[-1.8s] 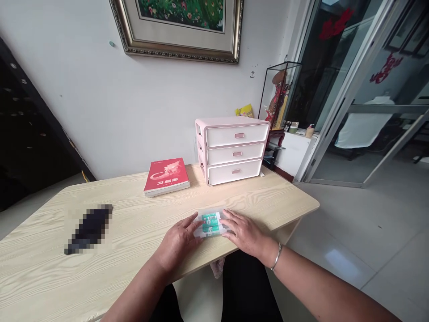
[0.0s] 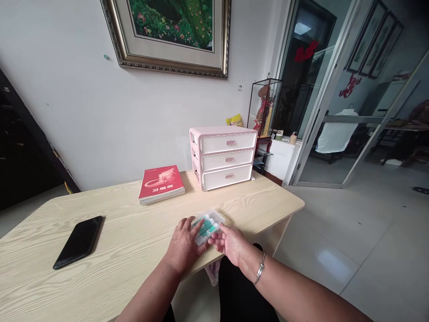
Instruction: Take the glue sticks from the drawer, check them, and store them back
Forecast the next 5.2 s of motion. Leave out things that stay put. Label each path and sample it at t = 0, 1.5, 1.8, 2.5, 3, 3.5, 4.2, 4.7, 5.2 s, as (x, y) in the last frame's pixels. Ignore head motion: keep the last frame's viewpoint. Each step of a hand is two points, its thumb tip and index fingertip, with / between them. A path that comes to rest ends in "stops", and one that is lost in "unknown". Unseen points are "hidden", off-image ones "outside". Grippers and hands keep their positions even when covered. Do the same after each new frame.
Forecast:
clear plastic box: (208, 228) (208, 228) (208, 226) (204, 231) (203, 229) (201, 228) (200, 228) (200, 229) (201, 231)
left hand: (207, 241)/(205, 221) (204, 245)/(204, 221) (208, 240)/(204, 220) (193, 205)/(193, 209) (195, 204)/(198, 204) stops
right hand: (217, 223)/(216, 231) (210, 234)/(208, 245) (229, 223)/(228, 231) (219, 235)/(214, 237) (210, 228)/(205, 226) (204, 232)/(205, 228) (213, 230)/(205, 219) (210, 232)/(204, 223) (205, 236)/(204, 229)

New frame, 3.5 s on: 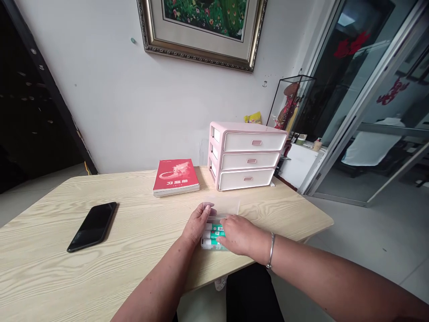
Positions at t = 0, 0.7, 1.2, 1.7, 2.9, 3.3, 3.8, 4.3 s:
green and white glue stick: (214, 241) (214, 241) (214, 241) (214, 241) (208, 245) (213, 243) (213, 224) (166, 231)
green and white glue stick: (214, 227) (218, 227) (218, 228) (218, 228) (187, 230) (192, 245) (193, 242) (173, 226)
green and white glue stick: (214, 234) (217, 234) (216, 236) (216, 236) (181, 231) (183, 245) (182, 245) (161, 226)
left hand: (212, 206)/(214, 208) (212, 206)/(214, 209) (211, 206)/(214, 209) (212, 207)/(214, 209) (188, 219)/(179, 209) (194, 234)/(188, 219) (192, 225)/(186, 216) (174, 211)/(166, 206)
right hand: (220, 239)/(222, 235) (229, 238)/(220, 223) (226, 239)/(220, 227) (221, 244)/(219, 235) (211, 248)/(208, 229) (219, 254)/(216, 246) (212, 228)/(210, 222) (206, 244)/(199, 229)

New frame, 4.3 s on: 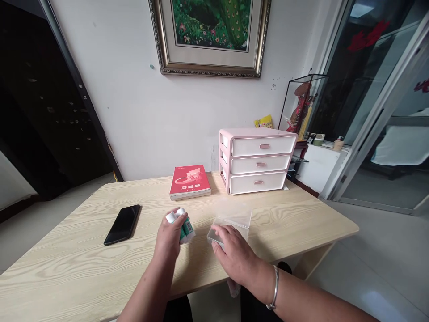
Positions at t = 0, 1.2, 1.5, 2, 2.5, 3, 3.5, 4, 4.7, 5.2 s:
clear plastic box: (227, 234) (231, 235) (244, 229) (269, 221) (265, 218) stops
green and white glue stick: (181, 231) (196, 211) (196, 208) (196, 210) (196, 211) (197, 209) (200, 207) (201, 208) (202, 209) (199, 206)
green and white glue stick: (187, 225) (194, 201) (193, 200) (191, 199) stops
green and white glue stick: (176, 225) (195, 204) (195, 202) (194, 203) (193, 203) (187, 199) stops
left hand: (187, 212)/(181, 208) (198, 213)/(196, 201) (196, 209)/(192, 197) (195, 209)/(192, 200) (194, 213)/(193, 202) (196, 214)/(195, 212) (198, 213)/(200, 209) (206, 210)/(202, 218) (206, 213)/(204, 215) (201, 206)/(200, 216)
right hand: (217, 243)/(210, 229) (243, 251)/(230, 243) (261, 238)/(249, 234) (286, 229)/(274, 225) (275, 227)/(264, 218) (208, 200)/(205, 200) (204, 198)/(205, 208) (204, 199)/(208, 206) (203, 200)/(203, 204) (214, 190)/(210, 191)

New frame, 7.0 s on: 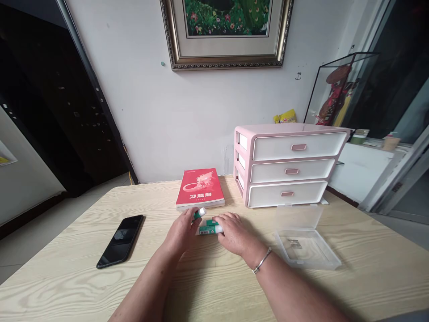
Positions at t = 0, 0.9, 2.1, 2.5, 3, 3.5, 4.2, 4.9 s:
green and white glue stick: (211, 223) (220, 222) (219, 219) (222, 226) (216, 233) (203, 221) (204, 226) (204, 226)
green and white glue stick: (209, 230) (216, 234) (216, 234) (216, 234) (216, 234) (216, 234) (213, 234) (218, 228)
white glue stick cap: hidden hidden hidden hidden (225, 224) (231, 212) (237, 217) hidden
left hand: (200, 219)/(202, 212) (215, 227)/(218, 221) (217, 224)/(219, 218) (227, 226)/(221, 237) (215, 223)/(220, 240) (203, 224)/(205, 218) (217, 237)/(215, 230) (218, 233)/(221, 226)
right hand: (222, 233)/(211, 221) (230, 219)/(222, 214) (227, 205)/(224, 215) (228, 214)/(221, 215) (233, 212)/(226, 216) (232, 207)/(229, 203) (239, 217)/(233, 212) (225, 210)/(224, 222)

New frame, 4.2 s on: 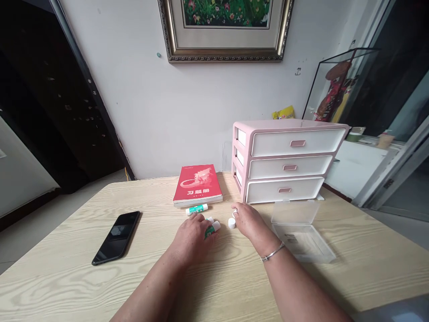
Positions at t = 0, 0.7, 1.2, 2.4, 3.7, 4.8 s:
green and white glue stick: (210, 230) (216, 223) (218, 235) (202, 230) (189, 227) (189, 227)
white glue stick cap: hidden (222, 220) (223, 227) (231, 230) hidden hidden
left hand: (214, 232)/(213, 226) (216, 229)/(218, 221) (218, 226)/(219, 241) (202, 229)/(205, 222) (137, 168)/(156, 208) (89, 187)/(129, 238)
right hand: (236, 212)/(231, 207) (223, 206)/(222, 217) (228, 211)/(221, 213) (232, 231)/(228, 223) (226, 159)/(218, 195) (249, 168)/(233, 218)

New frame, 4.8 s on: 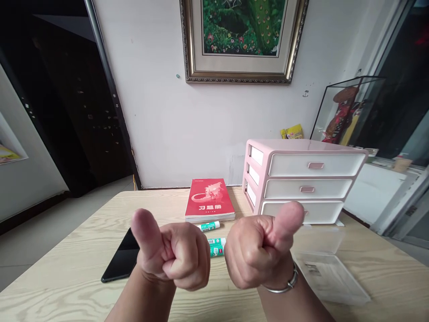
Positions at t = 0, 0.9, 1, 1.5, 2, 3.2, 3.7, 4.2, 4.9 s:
green and white glue stick: (215, 251) (215, 251) (215, 251) (215, 251) (215, 251) (219, 251) (220, 259) (220, 257) (227, 265)
white glue stick cap: hidden hidden hidden hidden hidden (247, 257) (246, 257) (242, 251) (238, 259)
left hand: (138, 208)/(165, 263) (164, 193)/(179, 240) (162, 195)/(178, 242) (158, 198)/(177, 248) (166, 196)/(181, 245) (220, 256)/(219, 248) (221, 263)/(220, 254) (225, 260)/(225, 250) (233, 270)/(234, 269)
right hand: (280, 194)/(267, 247) (260, 186)/(251, 228) (261, 187)/(250, 228) (265, 190)/(250, 232) (269, 188)/(256, 230) (245, 256)/(251, 253) (247, 260)/(247, 255) (246, 253)/(242, 243) (243, 263)/(236, 250)

